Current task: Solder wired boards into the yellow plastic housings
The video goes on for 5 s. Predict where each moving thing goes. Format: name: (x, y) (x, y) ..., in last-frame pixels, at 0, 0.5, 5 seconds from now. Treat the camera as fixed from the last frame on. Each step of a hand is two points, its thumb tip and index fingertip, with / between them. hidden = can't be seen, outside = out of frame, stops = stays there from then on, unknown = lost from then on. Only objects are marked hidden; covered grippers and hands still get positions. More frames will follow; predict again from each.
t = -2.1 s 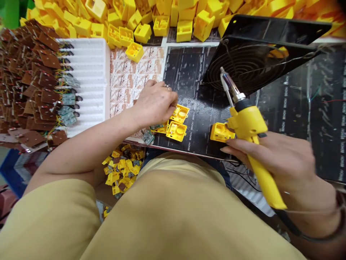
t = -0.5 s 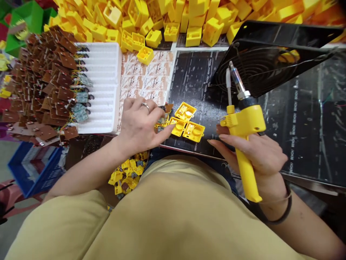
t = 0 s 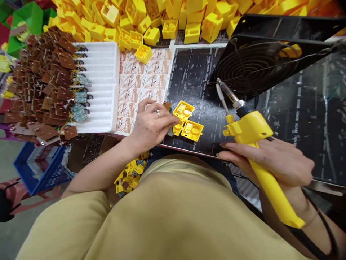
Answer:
yellow soldering gun: (250, 134) (254, 158) hidden
left hand: (173, 121)/(177, 124) (183, 120)/(183, 124) (142, 168)/(142, 161)
right hand: (221, 152)/(221, 145) (249, 174)/(260, 151) unknown

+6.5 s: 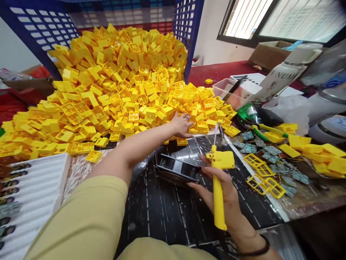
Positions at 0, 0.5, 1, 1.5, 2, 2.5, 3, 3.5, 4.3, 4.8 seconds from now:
yellow soldering gun: (220, 165) (223, 169) (230, 176) (238, 181) (247, 186) (247, 188) (247, 180) (192, 149) (166, 203) (160, 206)
black square fan: (178, 168) (180, 176) (183, 180) (190, 184) (192, 185) (192, 186) (200, 183) (162, 159) stops
yellow plastic housing: hidden hidden hidden hidden hidden hidden (141, 200) (141, 200) (158, 208) (163, 215)
yellow plastic housing: hidden hidden hidden hidden hidden hidden hidden (125, 194) (141, 197) (138, 225)
left hand: (190, 136)/(191, 125) (151, 145)/(154, 139) (150, 135)/(145, 139) (168, 132)/(167, 126) (147, 136)/(143, 128) (186, 133)/(183, 127) (151, 167)/(152, 157) (122, 181)/(128, 166) (139, 205)/(140, 189) (142, 247)/(136, 217)
right hand: (191, 182)/(203, 170) (193, 187)/(207, 173) (198, 195)/(216, 178) (204, 198)/(224, 181) (208, 201)/(233, 185) (209, 202)/(236, 186) (214, 197)/(231, 183) (173, 166)/(181, 153) (156, 230)/(155, 214) (154, 235)/(150, 218)

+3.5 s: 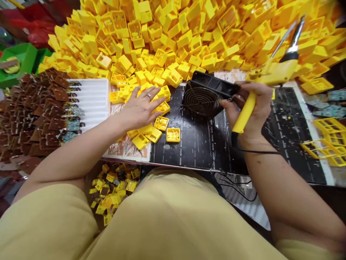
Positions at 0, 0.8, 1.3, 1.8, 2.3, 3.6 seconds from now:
yellow soldering gun: (268, 78) (207, 134) (195, 137) (181, 136) (194, 137) (196, 139)
yellow plastic housing: (173, 134) (189, 141) (190, 148) (174, 145) (183, 146) (187, 147)
yellow plastic housing: (161, 123) (174, 130) (170, 148) (155, 133) (163, 135) (168, 148)
left hand: (160, 111)/(165, 100) (173, 135)/(174, 124) (174, 159)/(169, 142) (157, 139)/(159, 127) (160, 127)/(161, 128) (141, 160)/(145, 144)
right hand: (222, 102)/(242, 87) (189, 152)/(191, 140) (184, 155)/(183, 144) (174, 154)/(171, 146) (181, 154)/(181, 143) (182, 155)/(184, 145)

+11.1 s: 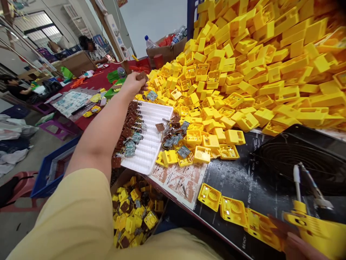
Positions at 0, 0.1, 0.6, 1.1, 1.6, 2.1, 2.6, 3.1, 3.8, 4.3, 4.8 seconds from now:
yellow soldering gun: hidden hidden outside outside outside outside outside outside (262, 206) (282, 233) outside
brown wired circuit board: (141, 77) (143, 76) (210, 175) (248, 240) (240, 250) (252, 251) outside outside hidden hidden hidden
left hand: (146, 80)/(146, 79) (148, 81)/(147, 79) (201, 173)/(210, 163) (224, 240)/(224, 197) (211, 223)/(229, 229) (227, 249)/(212, 206) (237, 257)/(230, 226) (226, 251)/(215, 224) (197, 186)/(197, 188) (199, 191)/(196, 193) (194, 190)/(197, 192)

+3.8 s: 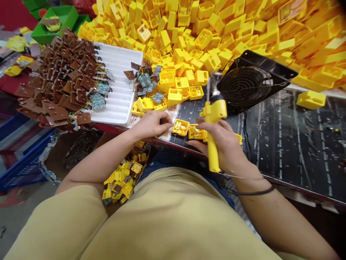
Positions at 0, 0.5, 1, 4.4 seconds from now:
yellow soldering gun: (215, 116) (224, 128) (233, 140) hidden
left hand: (171, 125)/(171, 127) (172, 128)/(170, 130) (169, 129)/(171, 130) (171, 131)/(170, 134)

